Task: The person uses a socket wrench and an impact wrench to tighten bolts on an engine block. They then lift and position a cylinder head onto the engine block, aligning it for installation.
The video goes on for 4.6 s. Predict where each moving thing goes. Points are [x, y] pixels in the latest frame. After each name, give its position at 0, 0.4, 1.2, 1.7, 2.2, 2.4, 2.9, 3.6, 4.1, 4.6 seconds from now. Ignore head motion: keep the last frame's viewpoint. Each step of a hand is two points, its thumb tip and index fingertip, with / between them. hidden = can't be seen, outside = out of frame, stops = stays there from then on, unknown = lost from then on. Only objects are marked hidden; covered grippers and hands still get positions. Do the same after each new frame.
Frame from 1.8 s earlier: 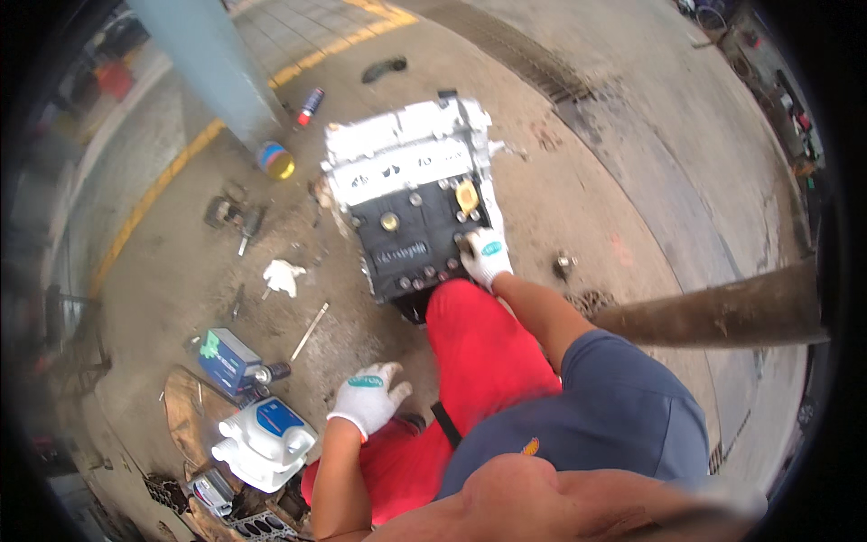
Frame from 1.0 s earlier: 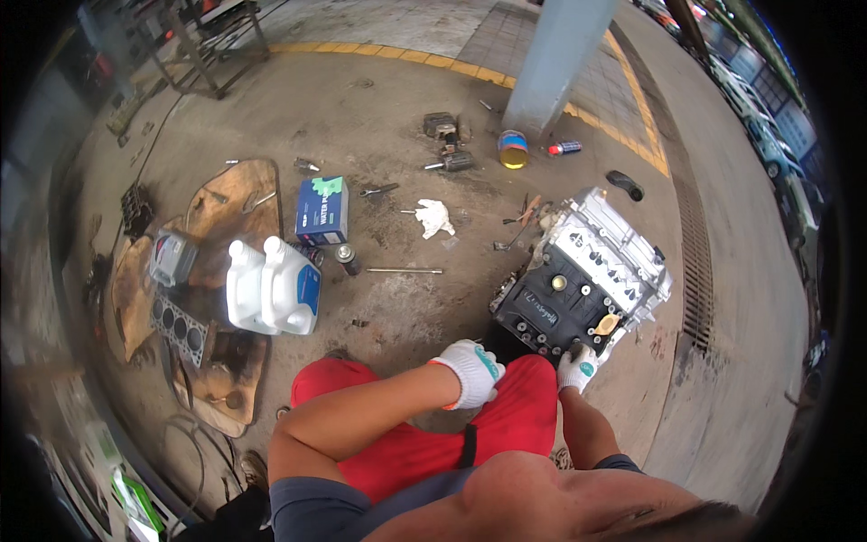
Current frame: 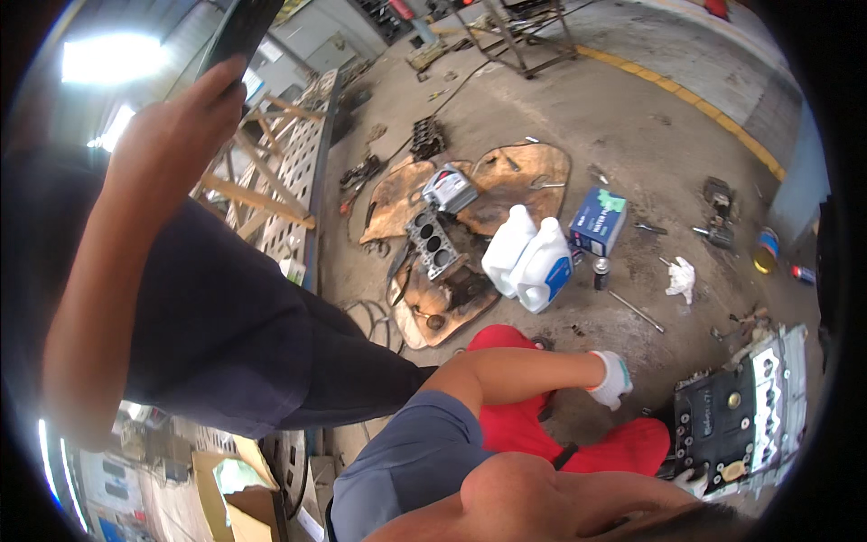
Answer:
left hand: [615, 409]/[619, 394] [609, 406]/[613, 388] [611, 431]/[623, 416] [610, 430]/[622, 415] [614, 433]/[624, 416] [614, 438]/[623, 424] [599, 457]/[609, 443] [599, 448]/[611, 436] stops
right hand: [696, 474]/[708, 471] [696, 468]/[704, 463] [691, 473]/[697, 471] [725, 388]/[727, 386] [767, 387]/[761, 375] [736, 447]/[735, 445] [712, 465]/[713, 472] stops

